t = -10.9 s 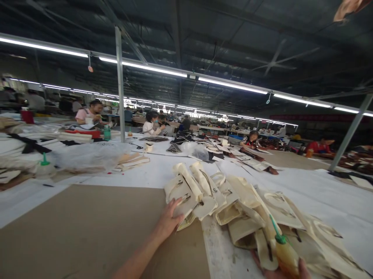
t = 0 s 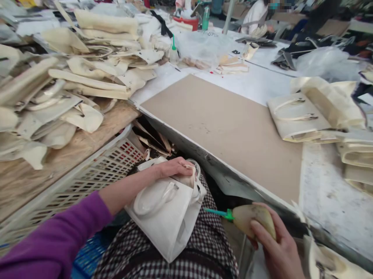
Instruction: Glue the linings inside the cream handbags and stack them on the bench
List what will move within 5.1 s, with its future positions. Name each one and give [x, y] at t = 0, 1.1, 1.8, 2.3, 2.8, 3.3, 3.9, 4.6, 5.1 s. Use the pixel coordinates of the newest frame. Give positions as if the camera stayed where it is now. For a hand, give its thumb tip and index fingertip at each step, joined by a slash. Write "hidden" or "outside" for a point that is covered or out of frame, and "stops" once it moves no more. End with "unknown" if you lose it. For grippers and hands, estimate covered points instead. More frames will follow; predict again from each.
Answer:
cream handbag: [168, 209] [165, 208] [165, 208] [165, 207] [165, 207] [165, 208] [166, 207] [171, 177] [144, 203]
glue bottle with green nozzle: [251, 220] [249, 221] [246, 209] [238, 232] [245, 214] [241, 222] [236, 230] [274, 228] [250, 225]
left hand: [195, 175]/[192, 180] [192, 175]/[193, 180] [191, 173]/[192, 178] [192, 174]/[193, 178] [192, 174]/[193, 178] [192, 175]/[193, 180] [193, 176]/[194, 180] [180, 160]/[183, 164] [155, 216]/[161, 218]
right hand: [252, 219]/[255, 207] [242, 226]/[247, 199] [242, 208]/[249, 196] [237, 230]/[239, 212] [243, 214]/[252, 202] [238, 222]/[245, 205] [236, 232]/[240, 214] [278, 227]/[273, 211] [251, 225]/[254, 213]

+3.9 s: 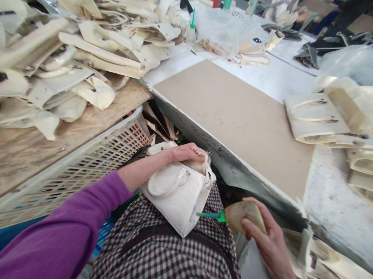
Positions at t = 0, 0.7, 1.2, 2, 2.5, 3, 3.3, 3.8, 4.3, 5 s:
cream handbag: [178, 188] [187, 160] [161, 181] [157, 174] [157, 176] [156, 177] [155, 177] [156, 178] [154, 183] [156, 184]
glue bottle with green nozzle: [242, 216] [280, 217] [254, 213] [233, 180] [231, 185] [233, 188] [237, 187] [232, 190] [231, 198] [230, 209]
left hand: [207, 162]/[205, 167] [198, 145]/[201, 150] [172, 194]/[176, 197] [161, 182]/[164, 189] [162, 183]/[167, 189] [161, 184]/[165, 192] [161, 186]/[165, 193] [162, 188]/[166, 195] [161, 203]/[165, 206] [164, 206]/[166, 208]
right hand: [243, 218]/[245, 203] [285, 217]/[279, 203] [257, 213]/[258, 203] [230, 182]/[237, 170] [229, 188]/[235, 175] [231, 191]/[240, 179] [234, 190]/[243, 178] [230, 191]/[237, 179] [229, 195]/[234, 189] [229, 203]/[231, 199]

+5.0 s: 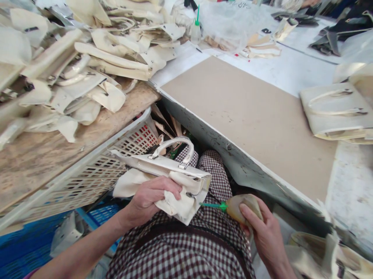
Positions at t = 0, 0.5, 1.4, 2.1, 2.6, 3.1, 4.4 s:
cream handbag: [167, 183] [168, 181] [168, 178] [168, 173] [169, 171] [169, 169] [166, 168]
glue bottle with green nozzle: [242, 209] [244, 210] [242, 207] [239, 204] [242, 198] [246, 191] [303, 234]
left hand: [176, 205]/[178, 206] [178, 202]/[179, 205] [176, 198]/[178, 201] [173, 180]/[177, 184] [176, 176]/[178, 183] [180, 173]/[182, 181] [178, 144]/[176, 148]
right hand: [242, 203]/[243, 199] [244, 206]/[245, 199] [243, 203]/[244, 198] [236, 209]/[245, 196] [240, 202]/[249, 189] [244, 193]/[254, 183] [318, 234]/[280, 211]

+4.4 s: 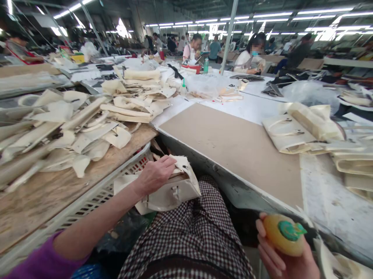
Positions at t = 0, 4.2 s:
cream handbag: [165, 188] [183, 200]
glue bottle with green nozzle: [283, 235] [265, 212]
left hand: [174, 167]/[172, 171] [199, 173]/[198, 172]
right hand: [291, 230]/[264, 218] [270, 209]/[265, 198]

